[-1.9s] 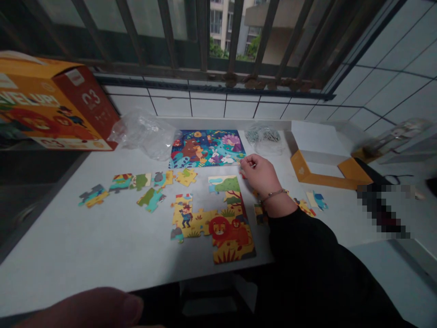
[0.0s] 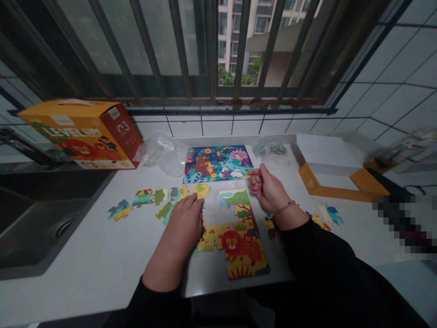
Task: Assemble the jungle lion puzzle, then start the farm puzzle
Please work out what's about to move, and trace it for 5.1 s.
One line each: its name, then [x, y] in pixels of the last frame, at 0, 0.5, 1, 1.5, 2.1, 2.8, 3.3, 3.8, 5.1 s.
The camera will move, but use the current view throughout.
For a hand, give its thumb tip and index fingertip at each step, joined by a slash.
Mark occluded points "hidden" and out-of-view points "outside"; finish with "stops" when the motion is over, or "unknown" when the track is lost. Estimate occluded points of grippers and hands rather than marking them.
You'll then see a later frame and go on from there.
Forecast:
teal and green puzzle piece: [165, 212] [165, 212] [164, 215] [171, 227] [176, 229] [228, 209] [229, 206] [222, 210] [163, 219]
left hand: [197, 210]/[203, 202] [169, 208]/[178, 201] [169, 219]/[163, 207] [170, 212]/[167, 213] [180, 220]/[167, 224] [221, 209]/[211, 212] [215, 206]/[209, 206] [210, 211]/[204, 207] [154, 210]/[160, 205]
right hand: [261, 158]/[251, 174] [261, 159]/[252, 174] [258, 163]/[252, 176] [257, 163]/[251, 176] [256, 163]/[250, 177] [231, 205]/[229, 200] [230, 199]/[231, 196] [229, 206]/[229, 200] [231, 192]/[233, 193]

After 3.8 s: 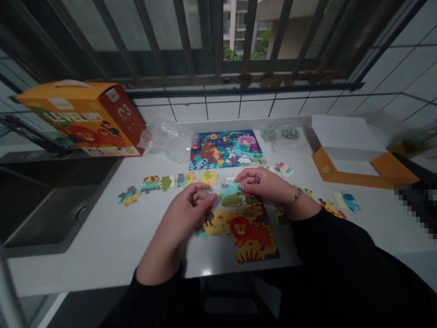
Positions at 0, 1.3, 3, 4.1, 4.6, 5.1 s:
teal and green puzzle piece: [230, 194] [169, 205] hidden hidden hidden hidden
cream puzzle piece with green treetop: [167, 182] [167, 182] [203, 198] hidden hidden [202, 199]
left hand: [217, 197]/[210, 192] [160, 196]/[165, 191] [204, 196]/[198, 191] unknown
right hand: [236, 191]/[236, 186] [238, 177]/[240, 179] [229, 259]/[236, 255] [327, 223]/[313, 216] [319, 222]/[312, 211] [291, 226]/[284, 208]

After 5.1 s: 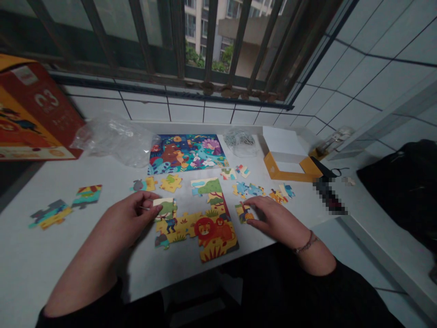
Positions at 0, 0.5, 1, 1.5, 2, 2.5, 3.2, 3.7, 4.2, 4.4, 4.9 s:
cream puzzle piece with green treetop: [165, 207] [169, 205] [169, 203] [168, 204] [170, 205] [197, 201] [192, 199] [176, 196] [129, 206] [107, 210] hidden
left hand: [163, 206]/[159, 202] [168, 205]/[164, 202] [166, 203]/[163, 202] [163, 203]/[162, 201] [167, 204]/[165, 202] [191, 199]/[191, 197] [186, 198]/[185, 195] [166, 194]/[167, 191] unknown
right hand: [249, 221]/[243, 206] [251, 222]/[246, 209] [240, 193]/[237, 188] [230, 181]/[227, 168] [227, 181]/[223, 172] [222, 178]/[220, 174] [219, 178]/[217, 178] [220, 180]/[216, 180] [220, 180]/[217, 181] [220, 180]/[217, 181] [222, 176]/[220, 179]

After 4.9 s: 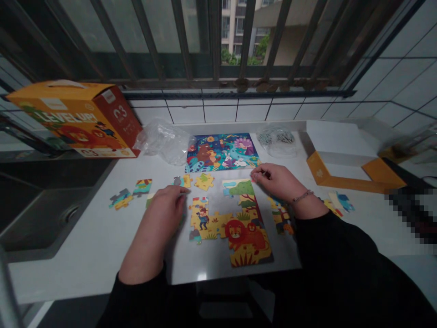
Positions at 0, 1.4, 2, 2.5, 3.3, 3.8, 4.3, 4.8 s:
left hand: [180, 197]/[186, 194] [210, 201]/[208, 189] [171, 198]/[174, 186] [169, 231]/[172, 212] [164, 228]/[161, 214] [159, 194]/[156, 196] [186, 204]/[183, 197] [217, 226]/[225, 213]
right hand: [255, 176]/[252, 179] [260, 163]/[264, 175] [270, 153]/[268, 166] [269, 155]/[266, 167] [268, 155]/[266, 168] [334, 131]/[306, 151] [336, 215]/[334, 214] [336, 233]/[321, 220]

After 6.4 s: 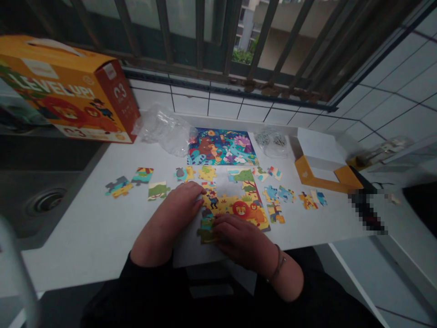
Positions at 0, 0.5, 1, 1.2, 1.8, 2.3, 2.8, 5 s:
yellow puzzle piece with grass tufts: [207, 173] [207, 173] [207, 173] [207, 173] [207, 173] [208, 172] [231, 228] [232, 232]
left hand: [199, 199]/[204, 196] [203, 215]/[207, 200] [204, 215]/[206, 201] [205, 214]/[207, 201] [203, 214]/[206, 201] [204, 214]/[207, 200] [205, 213]/[206, 200] [214, 244]/[223, 236]
right hand: [216, 243]/[212, 236] [219, 239]/[214, 239] [216, 242]/[212, 245] [217, 240]/[213, 245] [211, 180]/[214, 171] [210, 179]/[211, 167] [235, 239]/[225, 229] unknown

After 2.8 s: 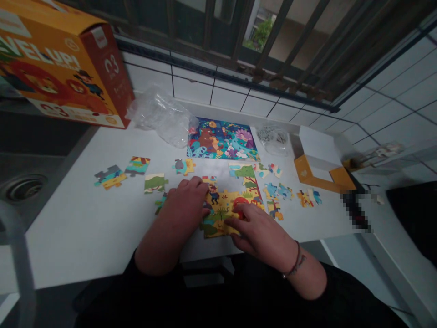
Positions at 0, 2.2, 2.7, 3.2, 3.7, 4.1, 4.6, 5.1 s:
blue elephant puzzle piece: [272, 190] [272, 190] [272, 190] [272, 190] [272, 190] [272, 190] [274, 189] [243, 185]
left hand: [205, 209]/[207, 195] [215, 240]/[224, 232] [219, 238]/[223, 236] [216, 235]/[223, 235] [221, 234]/[226, 223] [228, 237]/[229, 219] [237, 237]/[234, 224] [239, 207]/[236, 208]

